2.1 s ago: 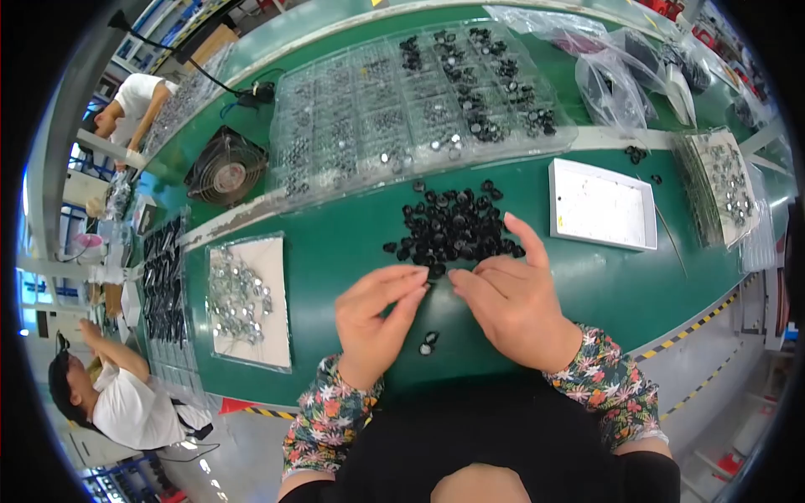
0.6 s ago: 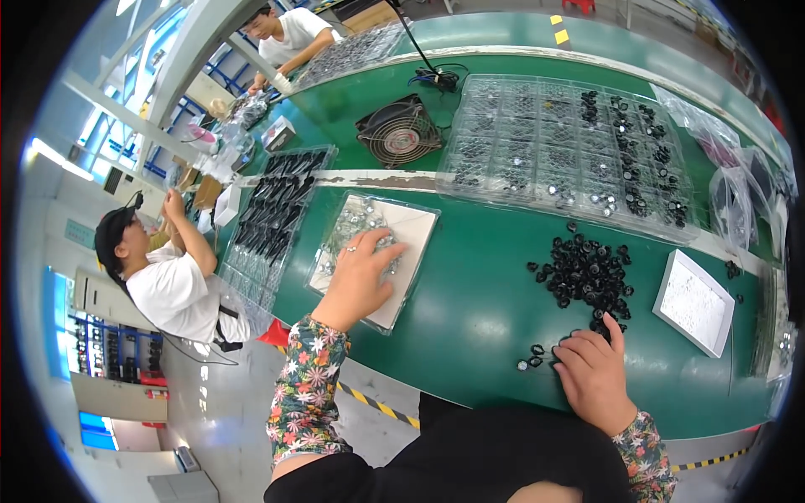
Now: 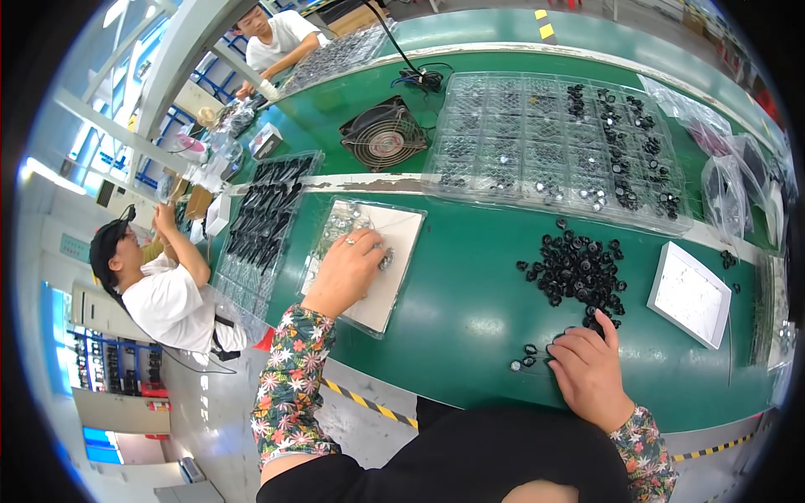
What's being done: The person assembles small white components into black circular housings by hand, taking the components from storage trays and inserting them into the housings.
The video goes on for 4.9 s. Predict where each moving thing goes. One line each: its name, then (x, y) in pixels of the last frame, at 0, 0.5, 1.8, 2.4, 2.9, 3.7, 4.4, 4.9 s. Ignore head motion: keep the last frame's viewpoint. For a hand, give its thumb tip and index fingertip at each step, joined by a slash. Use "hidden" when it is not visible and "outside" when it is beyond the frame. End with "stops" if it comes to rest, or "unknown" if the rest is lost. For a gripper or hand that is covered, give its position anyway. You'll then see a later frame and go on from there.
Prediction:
bunch of small wired components: hidden hidden (366, 233) (360, 237) (376, 247) (462, 249) (448, 259) (439, 265)
left hand: (377, 266)/(387, 256) (352, 249)/(359, 241) (385, 242)/(380, 225) (359, 231)/(359, 222) (368, 241)/(369, 233) (448, 249)/(454, 235) (461, 300)/(470, 290) (461, 303)/(472, 291)

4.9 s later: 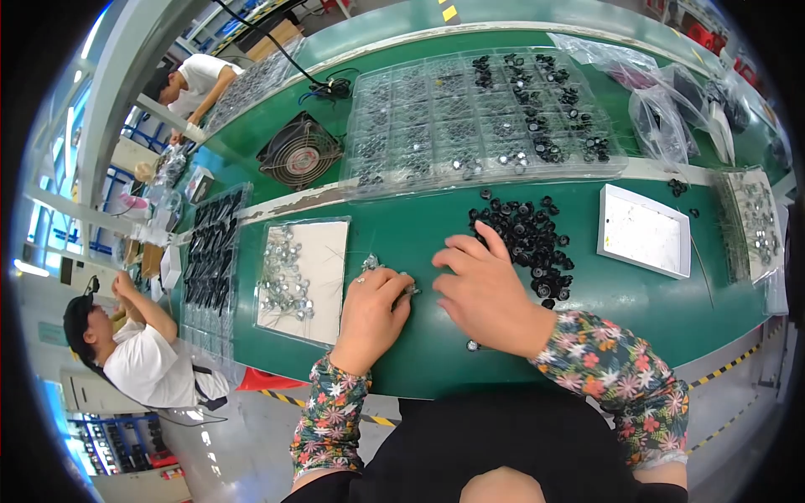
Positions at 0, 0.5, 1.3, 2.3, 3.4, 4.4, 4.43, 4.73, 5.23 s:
small round silver-white component: (413, 289) (416, 290) (489, 306) (485, 284) (494, 292) (491, 285) (491, 285) (484, 286) (492, 280)
small white ring: hidden hidden hidden hidden hidden hidden hidden (547, 255) (577, 229)
left hand: (407, 298)/(414, 283) (417, 299)/(419, 285) (480, 301)/(500, 291) (478, 286)/(484, 276) (487, 291)/(495, 289) (487, 291)/(492, 276) (487, 291)/(492, 276) (480, 287)/(488, 273) (482, 278)/(493, 279)
right hand: (455, 303)/(451, 293) (433, 290)/(438, 288) (514, 304)/(514, 302) (505, 296)/(505, 284) (508, 299)/(507, 292) (508, 287)/(513, 288) (508, 287)/(513, 287) (563, 257)/(567, 251) (632, 225)/(631, 216)

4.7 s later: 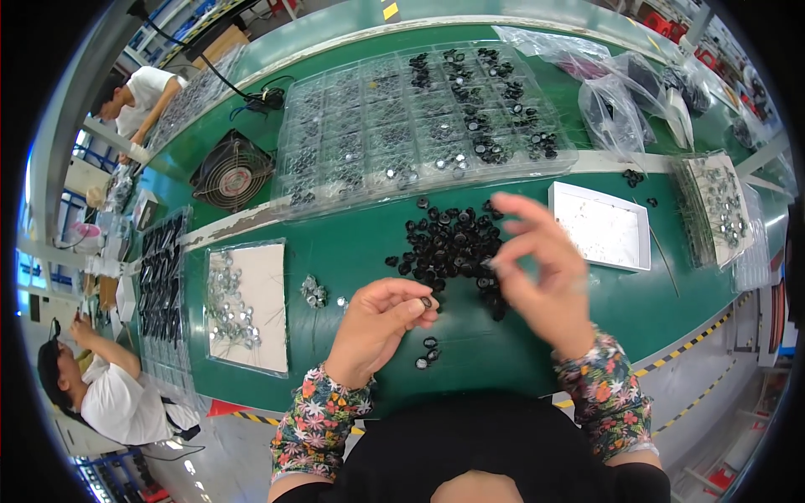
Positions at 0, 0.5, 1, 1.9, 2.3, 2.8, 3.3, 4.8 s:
small round silver-white component: (425, 303) (434, 295) (437, 306) (484, 281) (504, 269) (460, 305) (453, 309) (448, 313)
black circular housing: hidden hidden hidden hidden (439, 287) (435, 304) (442, 306) (447, 311)
small white ring: (492, 264) (524, 233) stops
left hand: (421, 304)/(429, 289) (423, 294)/(436, 294) (425, 299)/(438, 298) (405, 285)/(406, 272) (446, 299)/(443, 282) (442, 313)/(444, 291) (437, 315)/(448, 285) (444, 321)/(447, 305)
right hand: (508, 266)/(512, 260) (584, 225)/(582, 217) (452, 316)/(448, 298) (496, 286)/(497, 277) (513, 275)/(518, 263) (470, 315)/(473, 303) (464, 318)/(467, 303) (460, 320)/(459, 306)

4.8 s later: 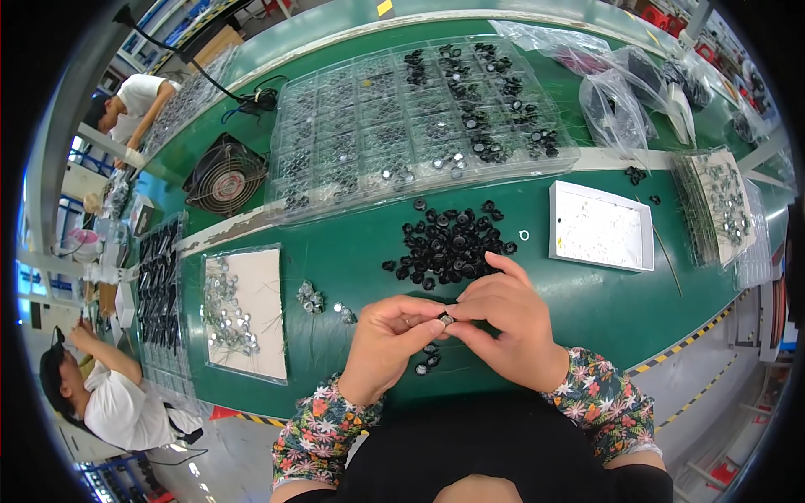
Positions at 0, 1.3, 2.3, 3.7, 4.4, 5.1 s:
small round silver-white component: (447, 319) (444, 310) (444, 304) (433, 318) (430, 331) (427, 344)
black circular housing: (445, 317) (446, 308) (443, 305) (433, 320) (427, 334) (427, 344)
left hand: (443, 327)/(446, 310) (440, 318)/(445, 299) (447, 313)/(452, 289) (433, 316)/(445, 301) (438, 331)/(444, 323) (370, 327)/(371, 312)
right hand: (459, 326)/(458, 312) (460, 315)/(468, 303) (462, 303)/(467, 303) (473, 320)/(467, 313) (525, 341)/(521, 329) (475, 354)/(474, 338)

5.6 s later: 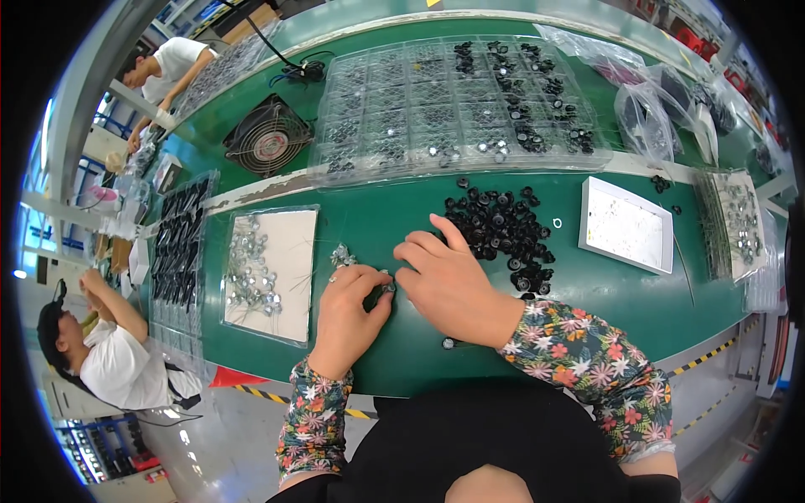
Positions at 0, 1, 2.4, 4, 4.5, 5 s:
small round silver-white component: (387, 287) (396, 286) (475, 281) (483, 282) stops
left hand: (390, 296)/(389, 281) (393, 298)/(390, 281) (472, 295)/(470, 281) (472, 286)/(474, 279) stops
right hand: (422, 292)/(417, 283) (417, 290)/(416, 286) (506, 299)/(506, 283) (499, 292)/(498, 284) (502, 295)/(500, 293) (501, 293)/(502, 291)

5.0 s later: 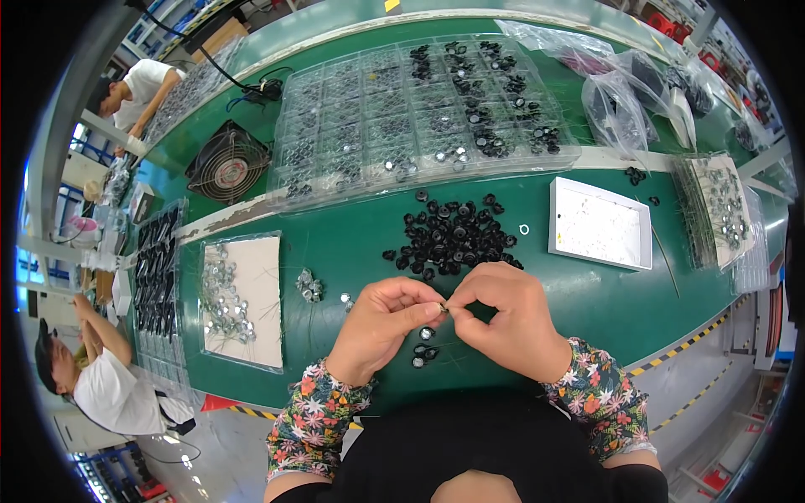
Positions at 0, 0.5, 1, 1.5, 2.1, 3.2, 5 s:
small round silver-white component: (444, 308) (440, 301) (446, 306) (430, 284) (433, 287) (435, 292) (439, 315)
left hand: (438, 310)/(444, 299) (434, 301)/(439, 294) (438, 303)/(448, 292) (417, 283)/(432, 282) (420, 286)/(434, 282) (442, 305)/(437, 282) (447, 328)/(443, 305)
right hand: (467, 309)/(466, 308) (462, 312)/(456, 312) (469, 304)/(471, 300) (620, 224)/(623, 230) (453, 306)/(455, 275) (448, 291)/(451, 288) (457, 315)/(452, 302)

